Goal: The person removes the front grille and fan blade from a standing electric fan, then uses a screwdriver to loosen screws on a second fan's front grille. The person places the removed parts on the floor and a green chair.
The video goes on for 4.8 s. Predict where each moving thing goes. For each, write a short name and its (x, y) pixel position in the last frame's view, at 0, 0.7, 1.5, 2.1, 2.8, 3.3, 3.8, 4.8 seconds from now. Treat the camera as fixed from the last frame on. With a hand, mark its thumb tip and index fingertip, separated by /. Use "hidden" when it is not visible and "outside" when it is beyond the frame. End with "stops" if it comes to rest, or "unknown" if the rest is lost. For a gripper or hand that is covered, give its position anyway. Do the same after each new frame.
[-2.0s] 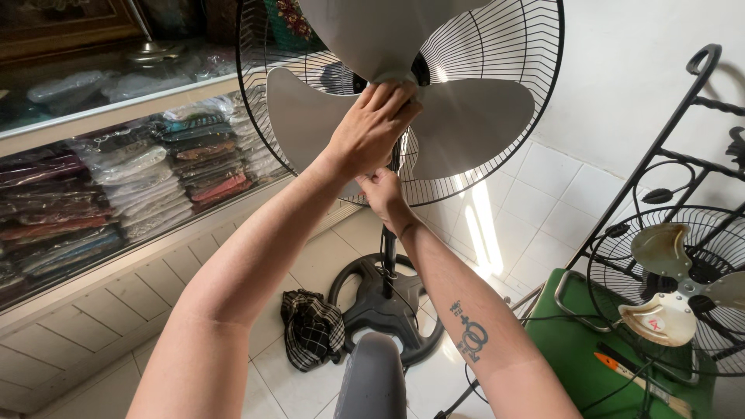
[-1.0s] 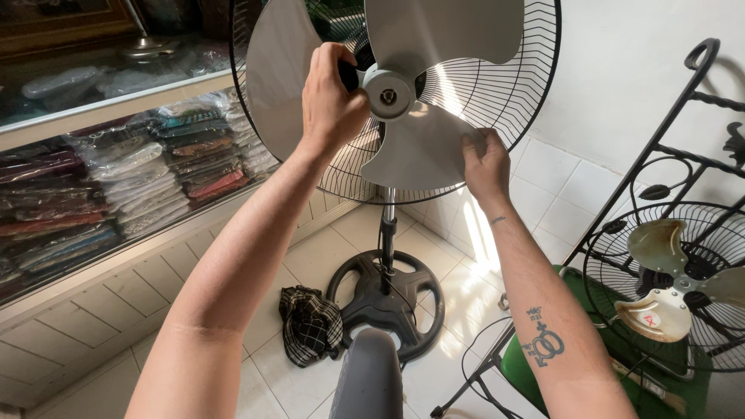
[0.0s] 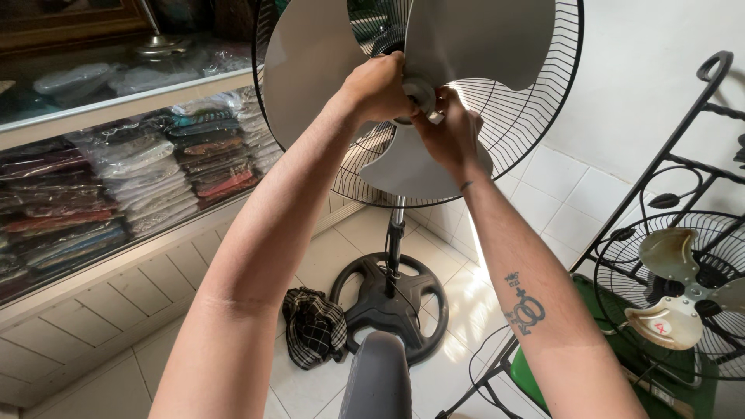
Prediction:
grey three-blade fan propeller: (412, 100) (412, 103) (409, 122) (468, 148) outside outside outside outside
left hand: (412, 114)/(398, 73) (407, 111)/(399, 84) (426, 109)/(407, 99) (493, 136)/(483, 126) outside outside outside outside
right hand: (409, 109)/(434, 90) (406, 110)/(431, 95) (418, 116)/(435, 99) (475, 154)/(505, 123) outside outside outside outside

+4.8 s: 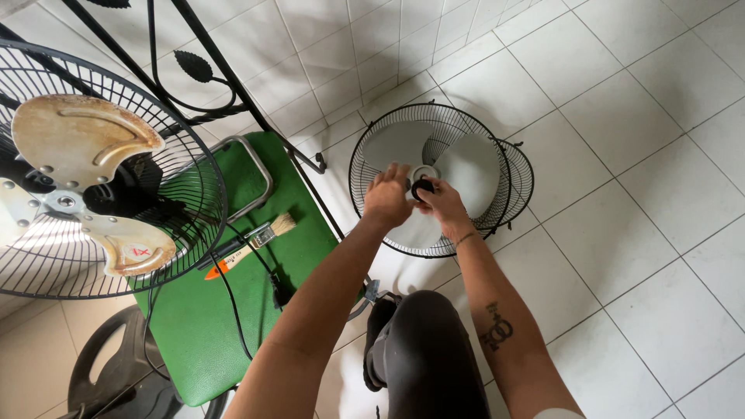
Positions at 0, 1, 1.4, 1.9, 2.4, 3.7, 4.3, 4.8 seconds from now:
black-handled screwdriver: (223, 250) (223, 250) (223, 250) (223, 250) (223, 250) (223, 250) (205, 269) (223, 254)
left hand: (413, 203)/(407, 166) (392, 195)/(393, 179) (399, 203)/(393, 177) (364, 235)/(359, 199) (180, 402)/(176, 377) outside/(84, 406) (42, 336)/outside (29, 381)/outside
right hand: (421, 191)/(422, 183) (427, 179)/(431, 173) (434, 183)/(446, 179) (393, 163)/(390, 158) (228, 282)/(224, 261) (244, 280)/(239, 265) (192, 295)/(165, 290) (201, 288)/(175, 281)

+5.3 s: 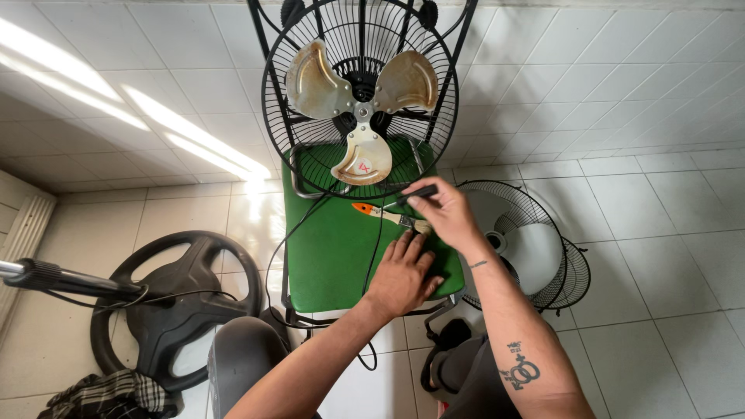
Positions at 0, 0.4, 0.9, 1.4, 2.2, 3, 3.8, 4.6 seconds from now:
small fan with rusty metal blades: (363, 112) (363, 112) (363, 112) (365, 114) (351, 121) (361, 115) (370, 115) (382, 117)
black-handled screwdriver: (416, 194) (470, 179) (430, 226) (409, 211) hidden (527, 119) (397, 146) (395, 149)
orange-handled paintbrush: (392, 216) (392, 216) (408, 214) (419, 231) (428, 203) (392, 195) stops
left hand: (437, 279)/(427, 252) (396, 268)/(410, 245) (351, 212)/(339, 202) (326, 172)/(348, 173) (294, 184)/(321, 193) (310, 185)/(334, 195) (307, 177)/(259, 146) (378, 143)/(359, 94)
right hand: (412, 200)/(410, 190) (457, 183)/(457, 175) (427, 239)/(432, 222) (409, 225)/(416, 195) (421, 192)/(422, 175) (532, 142)/(552, 141) (412, 172)/(411, 147) (412, 181)/(417, 154)

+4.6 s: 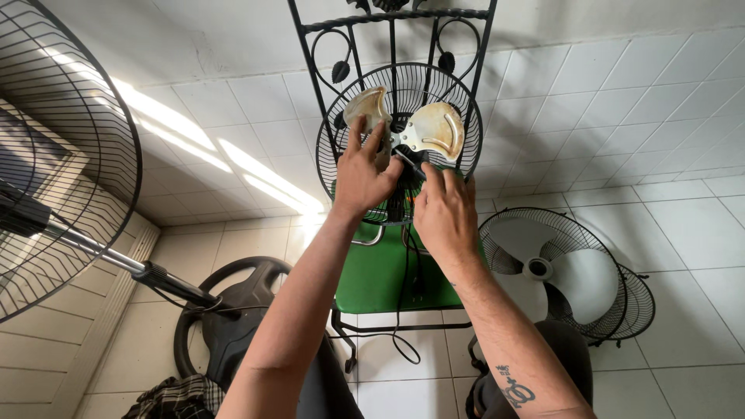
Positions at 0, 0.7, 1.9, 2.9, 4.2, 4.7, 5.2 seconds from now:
black-handled screwdriver: (411, 165) (408, 164) (400, 156) (397, 154) (394, 154) (397, 160) (395, 163)
left hand: (395, 160)/(379, 123) (390, 157)/(374, 123) (388, 157)/(373, 124) (387, 156)/(373, 124) (396, 172)/(375, 135) (393, 171)/(378, 139) (391, 174)/(376, 143)
right hand: (423, 189)/(426, 167) (423, 194)/(426, 167) (406, 172)/(423, 161) (403, 173)/(418, 165) (407, 171)/(415, 167) (412, 168)/(410, 154) (410, 177)/(413, 166)

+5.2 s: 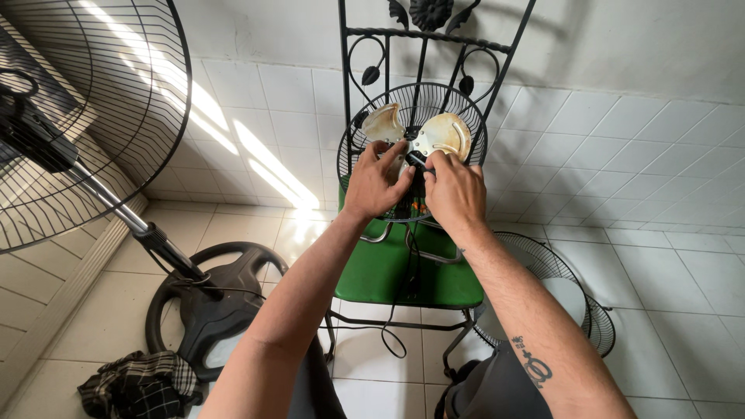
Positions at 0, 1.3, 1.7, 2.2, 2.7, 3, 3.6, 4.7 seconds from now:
small fan with rusty metal blades: (411, 147) (411, 147) (412, 148) (411, 147) (411, 149) (408, 152) (403, 171) (391, 177)
black-handled screwdriver: (417, 162) (422, 165) (421, 165) (420, 164) (422, 165) (431, 163) (509, 179) (438, 249)
left hand: (411, 171)/(402, 141) (413, 176)/(403, 147) (414, 177)/(404, 147) (414, 178)/(403, 147) (414, 179)/(403, 150) (376, 161)/(377, 150) (332, 162)/(347, 166) (357, 203)/(368, 205)
right hand: (428, 176)/(433, 167) (433, 180)/(437, 168) (431, 178)/(438, 168) (429, 176)/(434, 167) (427, 180)/(435, 167) (439, 176)/(443, 164) (495, 188)/(513, 179) (445, 243)/(441, 238)

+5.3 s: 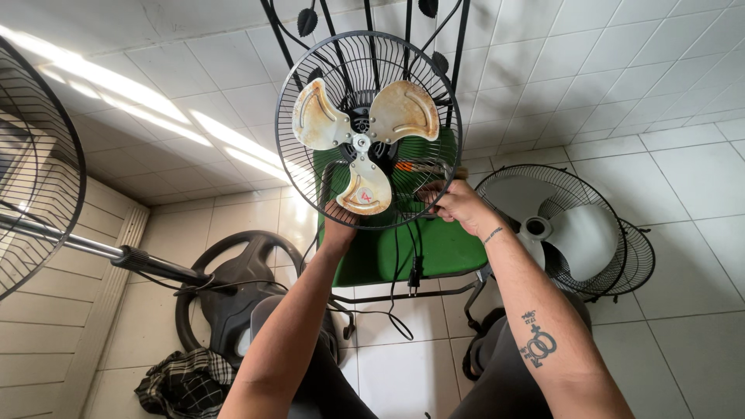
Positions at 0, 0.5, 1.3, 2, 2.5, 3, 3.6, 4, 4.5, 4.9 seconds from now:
small fan with rusty metal blades: (362, 143) (370, 150) (348, 145) (356, 149) (356, 151) (352, 158) (362, 156) (358, 154) (366, 154) (359, 151)
left hand: (361, 207)/(365, 198) (367, 211)/(370, 200) (418, 232)/(406, 217) (407, 229)/(403, 224) (406, 231)/(402, 226) (407, 234)/(402, 229) (317, 239)/(316, 233) (357, 208)/(362, 197) (366, 212)/(363, 192) (367, 207)/(354, 186)
right hand: (426, 197)/(425, 198) (425, 198)/(417, 211) (433, 208)/(420, 198) (431, 202)/(423, 201) (431, 198)/(428, 203) (436, 212)/(447, 217) (435, 206)/(429, 203) (430, 199)/(424, 190) (436, 207)/(431, 202) (425, 203)/(423, 197)

